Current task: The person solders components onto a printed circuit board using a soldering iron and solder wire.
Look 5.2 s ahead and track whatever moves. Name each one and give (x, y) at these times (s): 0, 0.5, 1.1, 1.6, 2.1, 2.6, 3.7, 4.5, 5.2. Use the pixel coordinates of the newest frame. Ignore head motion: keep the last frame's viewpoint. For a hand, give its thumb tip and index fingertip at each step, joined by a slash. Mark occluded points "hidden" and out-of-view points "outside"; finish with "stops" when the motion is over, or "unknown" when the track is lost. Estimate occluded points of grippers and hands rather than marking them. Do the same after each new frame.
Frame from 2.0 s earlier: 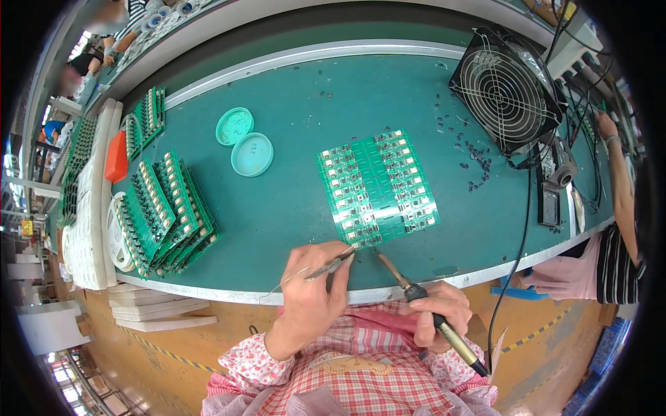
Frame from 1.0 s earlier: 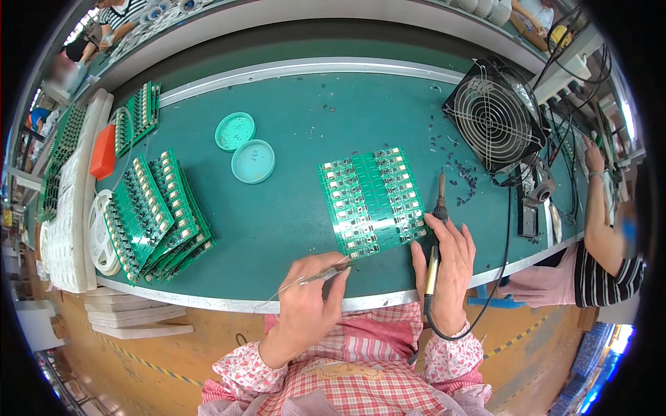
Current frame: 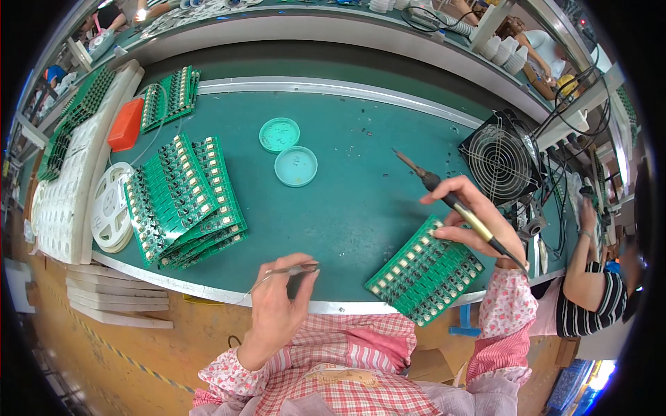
green circuit board panel: (427, 271) (402, 274) (396, 275) (397, 275) (397, 278) (400, 277) (414, 260) (412, 261) (405, 266)
soldering iron: (450, 199) (444, 265) (436, 255) (435, 256) (418, 228) (445, 249) (449, 268) (434, 272) (424, 272)
metal tweezers: (295, 269) (310, 272) (303, 264) (305, 265) (306, 265) (341, 244) (341, 250) stops
solder wire: (265, 276) (279, 278) (273, 277) (275, 278) (279, 274) (308, 252) (310, 259) stops
left hand: (313, 274)/(311, 266) (319, 270)/(318, 264) (320, 267)/(320, 260) (322, 265)/(322, 259) (324, 265)/(326, 257) (355, 251)/(357, 244) stops
right hand: (440, 235)/(439, 199) (402, 294)/(432, 263) (406, 292)/(427, 253) (406, 291)/(425, 255) (408, 248)/(407, 231) (421, 268)/(434, 243) (432, 280)/(439, 264) (432, 279)/(430, 270) (415, 273)/(415, 267)

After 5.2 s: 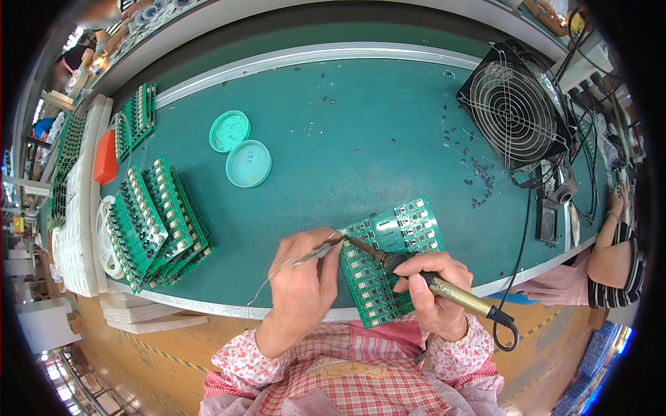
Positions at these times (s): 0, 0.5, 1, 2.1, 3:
soldering iron: (414, 272) (412, 274) (441, 277) (456, 243) (469, 245)
metal tweezers: (318, 251) (319, 251) (319, 249) (271, 266) (284, 271)
solder wire: (283, 265) (283, 264) (283, 263) (265, 265) (274, 272)
left hand: (334, 249)/(335, 238) (334, 248)/(335, 238) (333, 247)/(333, 239) (300, 270)/(297, 262) (305, 267)/(303, 260)
right hand: (403, 275)/(403, 267) (401, 280)/(401, 270) (434, 285)/(430, 273) (433, 261)/(435, 250) (458, 257)/(454, 249)

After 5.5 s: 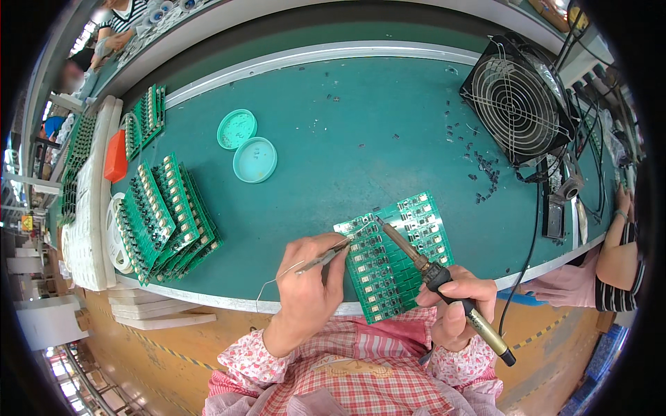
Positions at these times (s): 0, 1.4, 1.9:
right hand: (442, 307)/(446, 285) (427, 291)/(428, 279) (431, 288)/(430, 279)

